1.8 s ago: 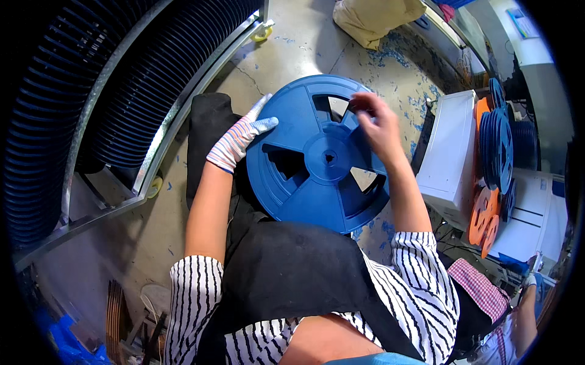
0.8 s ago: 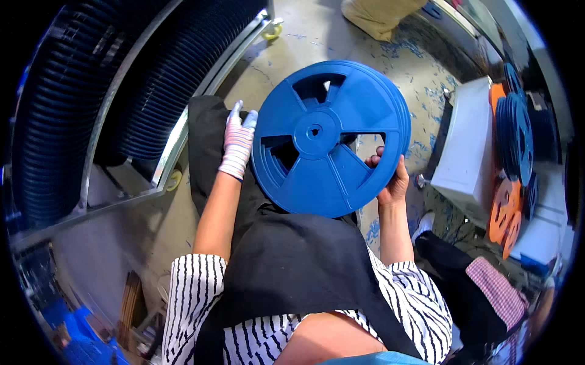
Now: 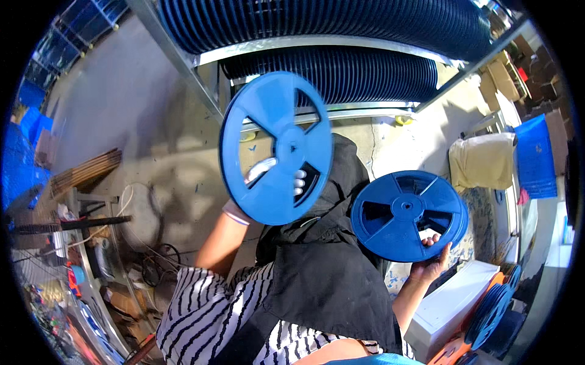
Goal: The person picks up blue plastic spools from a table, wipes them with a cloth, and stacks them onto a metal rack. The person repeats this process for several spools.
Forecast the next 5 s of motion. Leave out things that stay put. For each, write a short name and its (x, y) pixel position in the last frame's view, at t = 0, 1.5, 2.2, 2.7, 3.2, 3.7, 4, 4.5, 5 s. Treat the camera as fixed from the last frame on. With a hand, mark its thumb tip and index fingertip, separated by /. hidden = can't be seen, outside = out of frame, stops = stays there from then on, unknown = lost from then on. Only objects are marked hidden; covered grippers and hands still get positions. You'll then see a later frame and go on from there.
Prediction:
blue plastic spool: (282, 148) (256, 97) hidden hidden hidden hidden hidden hidden hidden
blue plastic spool: (407, 210) (408, 225) (402, 226) (407, 222) (407, 220) (405, 145) (373, 133) (340, 127) (296, 123)
left hand: (275, 161)/(300, 167) (255, 87)/(257, 86) (338, 150)/(343, 141) (391, 186)/(391, 176) (394, 239)/(400, 206) (396, 162)/(399, 161) (352, 133)/(376, 153) (317, 130)/(347, 147) (275, 130)/(306, 137)
right hand: (450, 244)/(441, 236) (452, 251)/(441, 247) (421, 280)/(412, 275) (403, 280)/(396, 266) (400, 276)/(393, 260) (401, 280)/(392, 263) (401, 278)/(392, 264) (407, 278)/(398, 267) (412, 274)/(404, 263)

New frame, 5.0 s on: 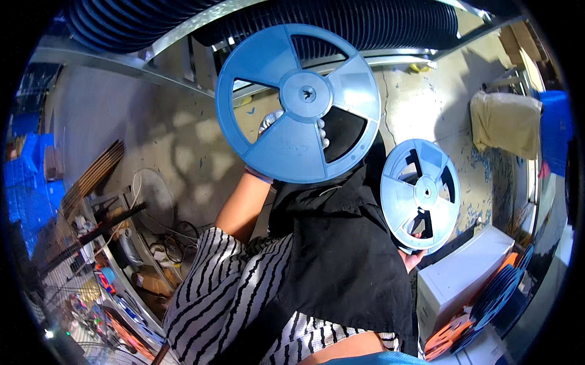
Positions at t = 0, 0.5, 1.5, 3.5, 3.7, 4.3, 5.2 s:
blue plastic spool: (303, 99) (239, 132) (234, 60) (231, 58) (231, 58) hidden hidden
blue plastic spool: (423, 193) (427, 192) (432, 191) (427, 187) (430, 185) (386, 175) (364, 179)
left hand: (278, 111)/(316, 114) (233, 150)/(253, 144) (228, 48)/(236, 48) (242, 99)/(247, 100) (250, 106)/(255, 102) (261, 204)/(250, 172) (356, 202)/(345, 161)
right hand: (427, 247)/(420, 234) (434, 244)/(426, 232) (435, 249)/(428, 237) (448, 237)/(443, 228) (450, 239)/(446, 228) (420, 229)/(410, 226) (402, 226)/(392, 217)

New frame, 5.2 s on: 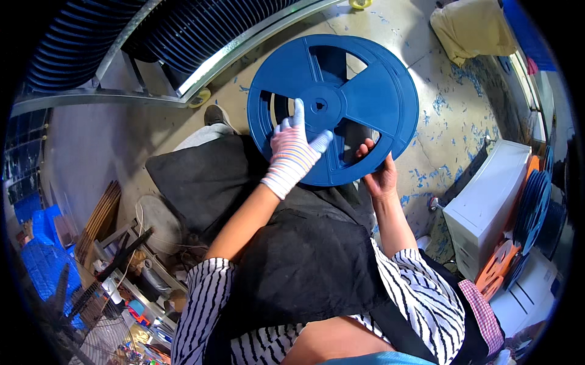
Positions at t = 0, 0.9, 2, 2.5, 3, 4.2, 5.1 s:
blue plastic spool: (321, 108) (162, 124) (158, 73) (174, 57) (177, 58) hidden hidden
blue plastic spool: hidden (353, 107) (376, 104) (377, 111) (368, 112) (335, 106) (183, 129)
left hand: (325, 137)/(295, 98) (161, 147)/(193, 116) (160, 72)/(167, 75) (162, 54)/(174, 51) (160, 80)/(172, 79) (344, 123)/(312, 90) (179, 142)/(206, 119)
right hand: (391, 148)/(375, 141) (414, 150)/(399, 133) (428, 142)/(414, 127) (426, 139)/(413, 127) (429, 143)/(407, 141) (399, 139)/(373, 131) (421, 139)/(394, 117)

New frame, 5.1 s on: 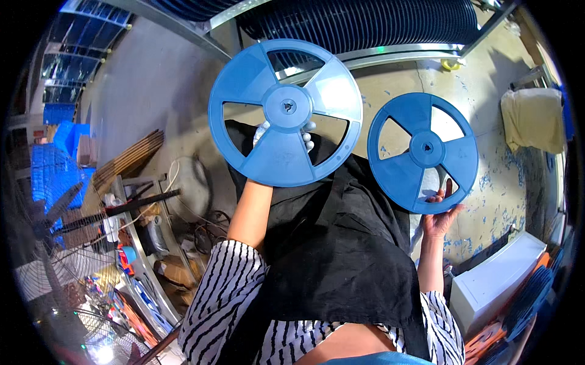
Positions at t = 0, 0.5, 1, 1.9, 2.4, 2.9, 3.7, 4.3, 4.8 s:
blue plastic spool: (286, 109) (264, 103) (254, 89) (285, 48) (275, 48) hidden hidden hidden hidden
blue plastic spool: (425, 151) (429, 151) (429, 152) (435, 164) (428, 158) (423, 147) (410, 122) (357, 126) (350, 117)
left hand: (272, 119)/(304, 112) (252, 114)/(284, 102) (264, 95)/(271, 96) (271, 37)/(284, 35) (267, 67)/(272, 69) (299, 127)/(308, 118) (302, 142)/(298, 119) (336, 146)/(379, 137) (324, 134)/(371, 122)
right hand: (466, 206)/(450, 180) (468, 202)/(451, 192) (470, 201)/(454, 191) (473, 207)/(458, 197) (470, 204)/(455, 194) (463, 196)/(452, 189) (462, 174)/(453, 172) (434, 189)/(440, 162) (439, 176)/(449, 165)

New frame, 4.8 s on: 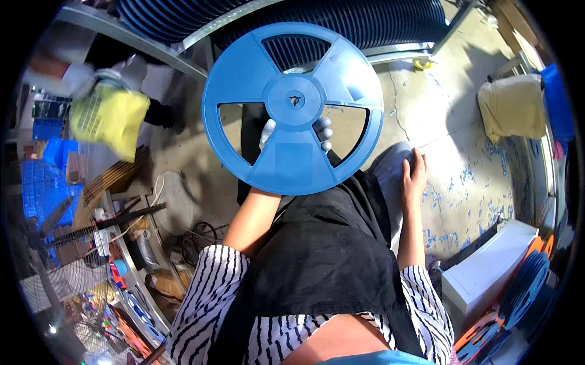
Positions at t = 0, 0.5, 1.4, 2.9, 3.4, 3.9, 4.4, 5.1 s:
blue plastic spool: (293, 103) (244, 110) (204, 133) (246, 64) (243, 67) (257, 61) (245, 67) (233, 63)
left hand: (270, 120)/(315, 107) (236, 120)/(248, 111) (225, 147)/(220, 127) (245, 64)/(247, 64) (242, 62)/(246, 67) (236, 51)/(245, 58) (223, 65)/(233, 64) (237, 73)/(233, 71)

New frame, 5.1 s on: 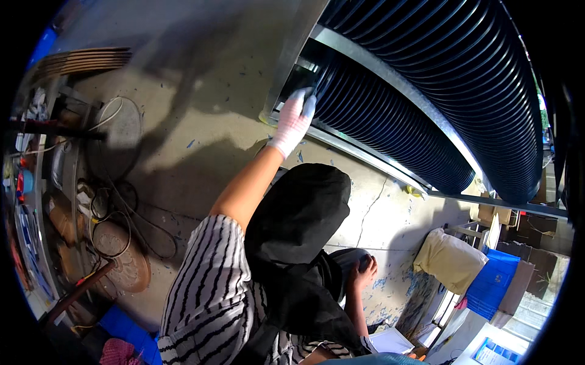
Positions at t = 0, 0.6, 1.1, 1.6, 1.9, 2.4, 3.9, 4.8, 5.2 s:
blue plastic spool: (319, 87) (255, 194) (316, 204) (316, 182) (312, 159) (302, 104) (322, 87) hidden hidden
left hand: (314, 100)/(310, 91) (159, 210)/(188, 202) (234, 187)/(253, 187) (294, 195)/(282, 156) (297, 177)/(293, 136) (298, 107)/(304, 101) (308, 64)/(306, 73) (288, 166)/(287, 151) (353, 197)/(357, 184)
right hand: (357, 263)/(367, 256) (335, 210)/(342, 192) (393, 261)/(373, 240) (346, 226)/(331, 211) (339, 198)/(332, 177) (363, 250)/(367, 239) (364, 256)/(365, 250) (348, 267)/(360, 264) (371, 334)/(384, 341)

